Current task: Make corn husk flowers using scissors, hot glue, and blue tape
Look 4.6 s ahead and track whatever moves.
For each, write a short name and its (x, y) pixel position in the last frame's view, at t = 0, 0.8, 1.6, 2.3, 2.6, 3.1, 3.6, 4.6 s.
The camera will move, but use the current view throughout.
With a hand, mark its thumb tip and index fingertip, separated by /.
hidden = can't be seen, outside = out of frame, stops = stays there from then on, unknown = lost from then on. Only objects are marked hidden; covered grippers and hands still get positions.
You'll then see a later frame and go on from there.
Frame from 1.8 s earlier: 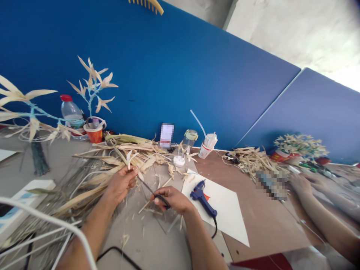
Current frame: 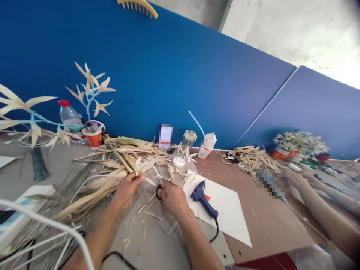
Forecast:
small corn husk flower: (141, 168) (143, 170) (149, 171) (159, 180) (160, 181) (161, 182) (160, 183) (157, 184)
left hand: (147, 177)/(145, 176) (149, 177)/(147, 176) (148, 178)/(152, 175) (158, 188)/(154, 186) (159, 188)/(154, 187) (161, 191)/(155, 190) (161, 192)/(159, 186) (161, 194)/(156, 194)
right hand: (162, 191)/(161, 180) (155, 182)/(151, 183) (167, 177)/(169, 182) (165, 179)/(169, 182) (166, 180)/(169, 181) (165, 180)/(168, 183) (164, 179)/(166, 183) (162, 180)/(164, 184)

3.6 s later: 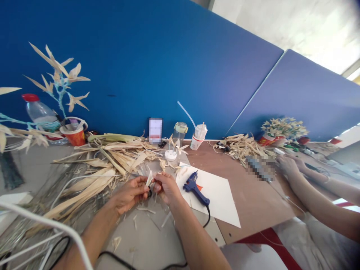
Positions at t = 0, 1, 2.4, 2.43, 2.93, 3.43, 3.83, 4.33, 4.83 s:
blue hot glue gun: (194, 187) (194, 187) (194, 187) (194, 187) (191, 184) (194, 184) (200, 176) (157, 181) (155, 182)
small corn husk flower: (150, 178) (147, 179) (135, 166) (136, 165) (136, 167) (136, 171) (137, 173) (134, 169) (134, 170)
left hand: (151, 187)/(150, 181) (151, 189)/(147, 190) (138, 177)/(133, 178) (138, 178)/(133, 178) (140, 181)/(134, 180) (142, 182)/(135, 179) (142, 181)/(135, 181) (140, 179)/(133, 180) (140, 178)/(134, 180)
right hand: (153, 174)/(157, 178) (151, 175)/(154, 180) (132, 231)/(134, 231) (132, 226)/(133, 227) (190, 187)/(190, 181) (200, 191)/(198, 186) (195, 189)/(194, 181) (153, 191)/(152, 190) unknown

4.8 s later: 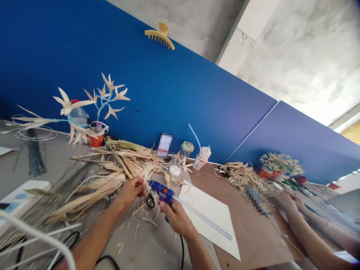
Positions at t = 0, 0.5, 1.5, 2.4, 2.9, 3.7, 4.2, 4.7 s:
blue hot glue gun: (165, 192) (163, 192) (164, 191) (166, 190) (167, 189) (193, 206) (195, 211) (195, 211)

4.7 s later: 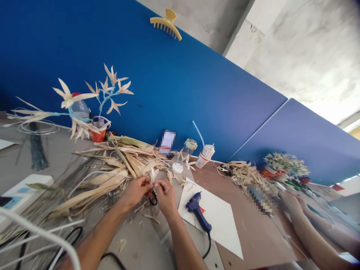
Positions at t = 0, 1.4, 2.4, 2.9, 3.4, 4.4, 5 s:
small corn husk flower: (153, 178) (155, 178) (158, 179) (161, 181) (158, 179) (154, 177) (158, 177)
left hand: (156, 185)/(151, 187) (157, 187)/(151, 188) (161, 189)/(156, 193) (162, 192)/(160, 194) (158, 187)/(157, 188) (155, 186)/(151, 187) (159, 184)/(156, 191)
right hand: (157, 184)/(152, 186) (159, 182)/(155, 188) (160, 182)/(159, 186) (163, 181)/(161, 186) (167, 176)/(160, 181) (159, 184)/(157, 184) (155, 184)/(156, 186)

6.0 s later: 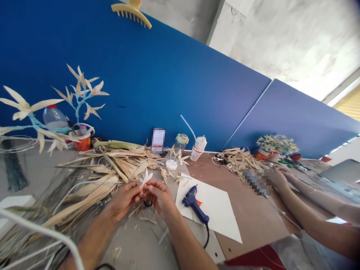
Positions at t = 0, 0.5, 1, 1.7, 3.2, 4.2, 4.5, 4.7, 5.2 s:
small corn husk flower: (146, 178) (144, 177) (142, 175) (140, 173) (125, 168) (133, 170) (139, 171) (140, 174) (141, 180)
left hand: (147, 185)/(146, 191) (147, 183)/(144, 191) (142, 184)/(138, 191) (140, 182)/(143, 180) (127, 174)/(128, 179) (132, 176)/(134, 181) (139, 178)/(141, 182) (142, 180)/(139, 186) (143, 182)/(139, 187)
right hand: (148, 187)/(147, 185) (148, 186)/(147, 186) (153, 185)/(154, 177) (158, 180)/(161, 180) (163, 177)/(162, 170) (145, 168)/(143, 174) (147, 170)/(145, 168) (144, 174)/(143, 172) (145, 179)/(143, 179)

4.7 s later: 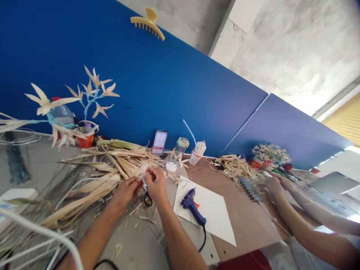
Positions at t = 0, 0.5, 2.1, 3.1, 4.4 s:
small corn husk flower: (143, 173) (145, 179) (149, 177) (146, 173) (135, 165)
left hand: (145, 179)/(142, 185) (145, 181)/(142, 186) (146, 184)/(143, 191) (144, 179)/(143, 181) (136, 173)/(137, 174)
right hand: (147, 173)/(146, 171) (149, 178)/(146, 178) (159, 171)/(152, 179) (144, 184)/(140, 184) (161, 173)/(164, 168)

